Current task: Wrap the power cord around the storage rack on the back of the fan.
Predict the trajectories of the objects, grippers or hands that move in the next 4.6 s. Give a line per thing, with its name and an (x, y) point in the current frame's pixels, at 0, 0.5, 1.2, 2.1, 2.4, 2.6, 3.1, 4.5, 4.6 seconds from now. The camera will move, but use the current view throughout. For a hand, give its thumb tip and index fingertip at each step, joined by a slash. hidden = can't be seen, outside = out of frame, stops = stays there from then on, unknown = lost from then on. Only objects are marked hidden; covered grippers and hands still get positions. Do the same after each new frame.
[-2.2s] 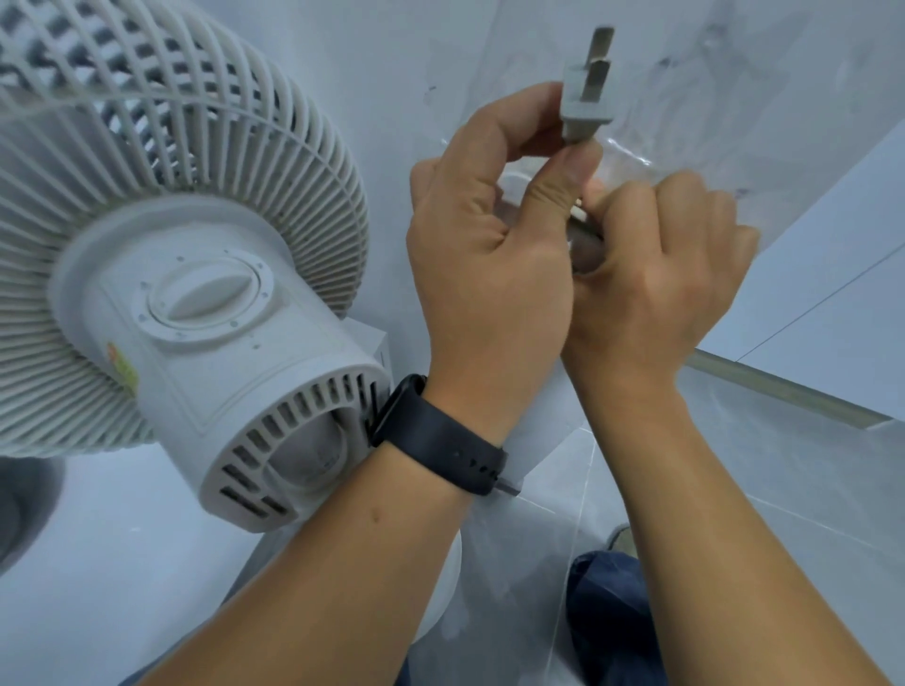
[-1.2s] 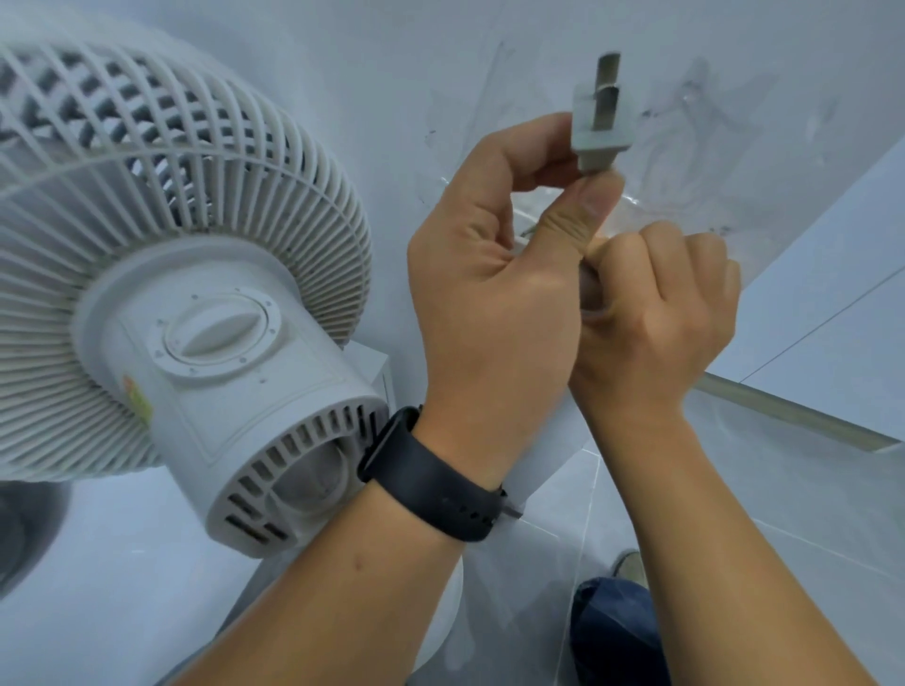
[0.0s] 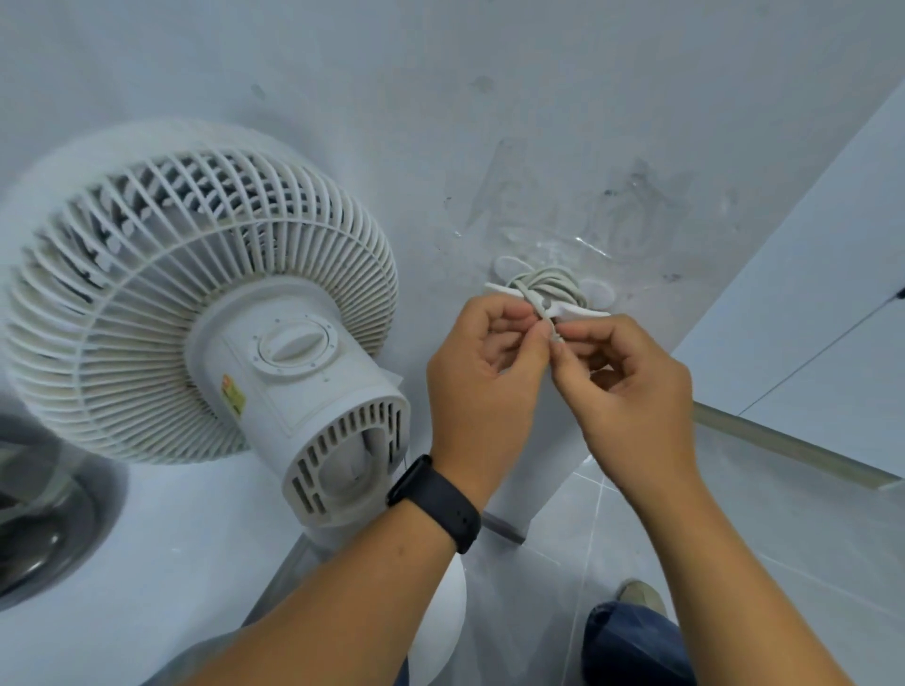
white power cord with plug: (544, 308) (543, 299) (542, 291) (540, 296) (541, 291) (540, 290) (545, 284) (539, 303) (541, 305)
left hand: (540, 331)/(529, 320) (530, 316)/(535, 312) (528, 305)/(535, 305) (530, 318)/(537, 313) (531, 315)/(538, 307) (528, 311)/(537, 307) (535, 296)/(537, 298) (533, 321)/(531, 318) (532, 320)/(529, 319)
right hand: (553, 345)/(556, 333) (550, 335)/(545, 345) (545, 314)/(535, 346) (551, 318)/(598, 320) (557, 312)/(593, 309) (553, 307)/(594, 313) (558, 307)/(588, 313) (585, 300)/(589, 311) (587, 302)/(590, 311)

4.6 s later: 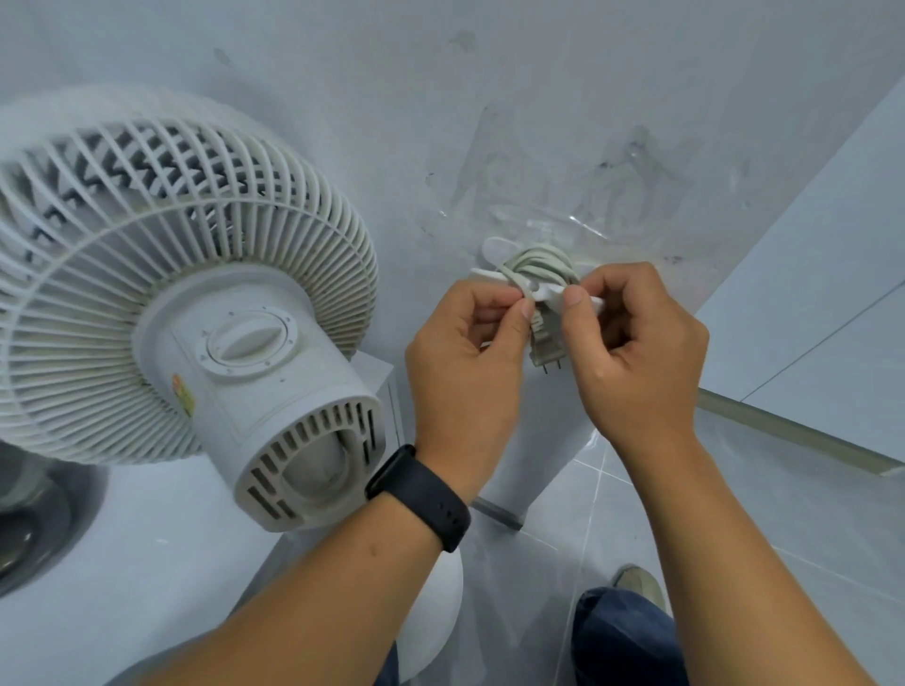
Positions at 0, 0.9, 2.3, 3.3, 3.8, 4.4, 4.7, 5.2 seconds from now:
white power cord with plug: (530, 290) (528, 267) (530, 268) (527, 271) (534, 274) (535, 274) (531, 275) (536, 264)
left hand: (521, 307)/(517, 306) (517, 307)/(521, 296) (520, 284)/(523, 302) (511, 292)/(515, 306) (522, 302)/(525, 303) (518, 300)/(517, 292) (513, 307)/(518, 298) (516, 303)/(528, 284)
right hand: (580, 287)/(583, 297) (543, 307)/(530, 290) (549, 295)/(573, 284) (539, 304)/(552, 295) (550, 308)/(560, 297) (552, 295)/(562, 287) (551, 305)/(551, 286) (550, 297)/(562, 285)

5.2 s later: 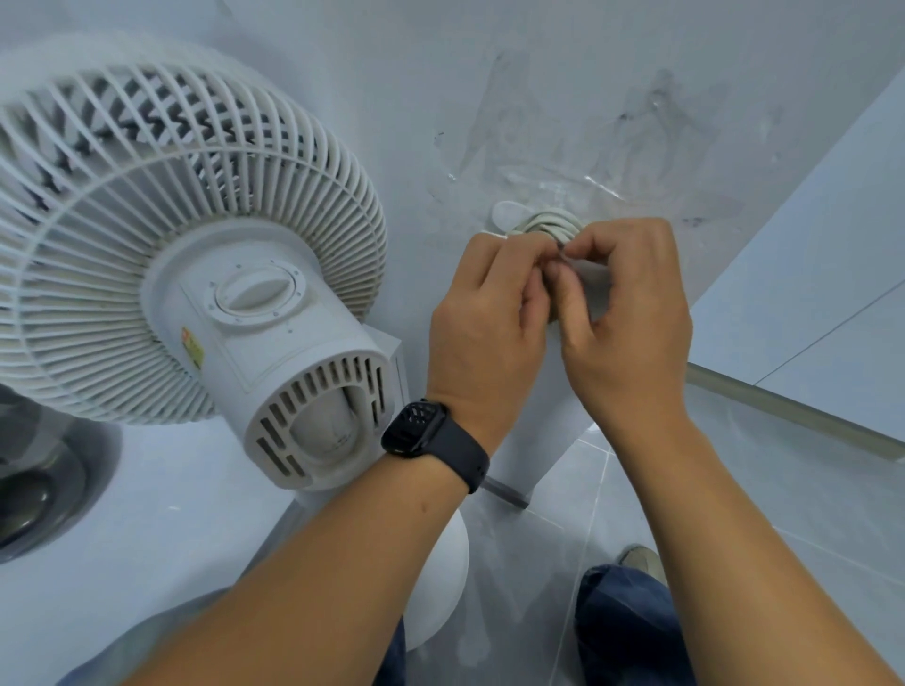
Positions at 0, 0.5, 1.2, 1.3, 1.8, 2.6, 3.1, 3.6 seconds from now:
left hand: (526, 270)/(540, 250) (519, 258)/(517, 251) (522, 267)/(525, 259) (520, 270)/(527, 262) (530, 276)/(532, 257) (533, 250)/(531, 260) (527, 243)/(524, 262) (568, 291)/(568, 311)
right hand: (562, 264)/(575, 251) (574, 261)/(574, 253) (575, 266)/(571, 250) (570, 271)/(568, 251) (556, 282)/(569, 258) (559, 273)/(584, 257) (549, 271)/(577, 258) (604, 330)/(648, 267)

